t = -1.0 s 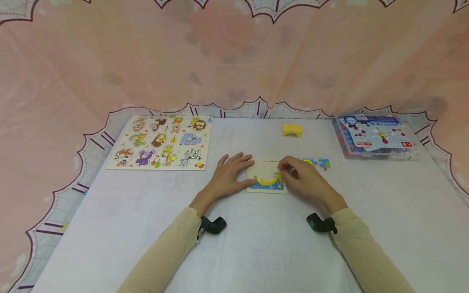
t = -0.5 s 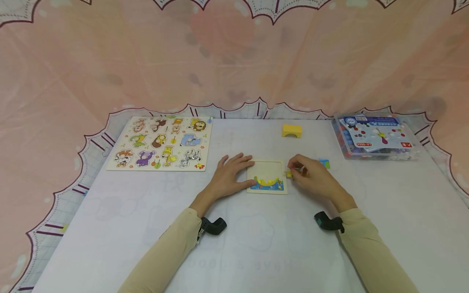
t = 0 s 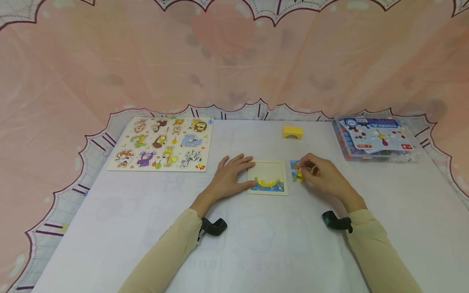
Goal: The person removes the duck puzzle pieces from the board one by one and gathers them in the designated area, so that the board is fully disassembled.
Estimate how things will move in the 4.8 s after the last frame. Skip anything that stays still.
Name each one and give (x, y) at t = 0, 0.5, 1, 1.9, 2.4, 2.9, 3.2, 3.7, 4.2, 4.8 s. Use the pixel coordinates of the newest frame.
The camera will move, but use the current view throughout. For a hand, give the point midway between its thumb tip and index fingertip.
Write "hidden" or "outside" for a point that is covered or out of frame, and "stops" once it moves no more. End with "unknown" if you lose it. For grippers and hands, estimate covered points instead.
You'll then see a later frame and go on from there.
yellow, green and pink edge puzzle piece: (300, 174) (309, 175) (318, 174) (325, 177) (325, 178) hidden hidden hidden (329, 179) (329, 179)
right hand: (296, 169) (303, 169) (311, 170) (318, 172) (319, 174) (307, 169) (298, 172) (284, 174) (262, 181) (259, 184)

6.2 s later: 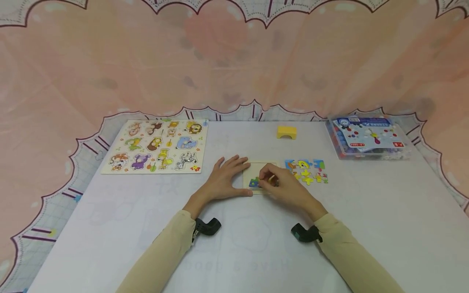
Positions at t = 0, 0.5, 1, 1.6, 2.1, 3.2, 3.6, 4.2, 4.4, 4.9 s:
blue and green corner puzzle piece: (255, 183) (260, 181) (272, 175) (282, 178) (288, 183) (296, 190) stops
right hand: (254, 182) (259, 178) (272, 173) (282, 177) (288, 180) (294, 187) (294, 188) (294, 187) (290, 186) (269, 183)

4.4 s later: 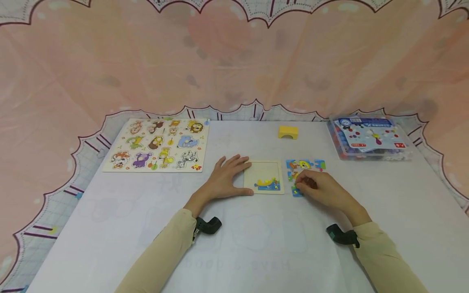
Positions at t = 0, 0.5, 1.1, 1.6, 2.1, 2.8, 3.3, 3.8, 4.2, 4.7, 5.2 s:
yellow and blue edge puzzle piece: (264, 186) (264, 186) (264, 185) (264, 185) (263, 185) (263, 186) (266, 186) (274, 186) (280, 185) (290, 185) (298, 184)
right hand: (291, 186) (270, 183) (262, 183) (262, 183) (263, 183) (261, 183) (263, 183) (272, 182) (279, 182) (288, 182) (296, 183)

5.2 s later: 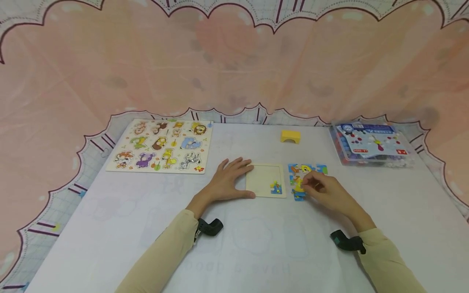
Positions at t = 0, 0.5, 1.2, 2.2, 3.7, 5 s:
yellow and blue edge puzzle piece: (300, 187) (306, 192) (312, 195) stops
right hand: (298, 187) (303, 188) (309, 190) (309, 191) (300, 187) (268, 188)

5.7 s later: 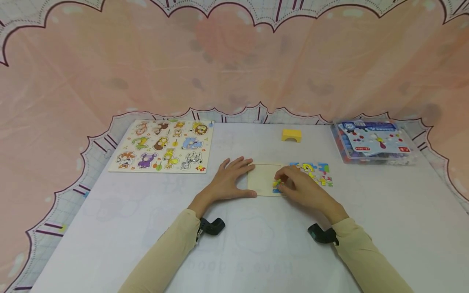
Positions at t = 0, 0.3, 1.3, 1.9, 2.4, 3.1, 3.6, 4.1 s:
blue corner puzzle piece with yellow tip: (277, 186) (278, 186) (292, 186) (301, 185) (308, 185) (319, 187) (327, 189) hidden
right hand: (271, 184) (271, 184) (285, 184) (293, 184) (301, 181) (311, 183) (318, 185) unknown

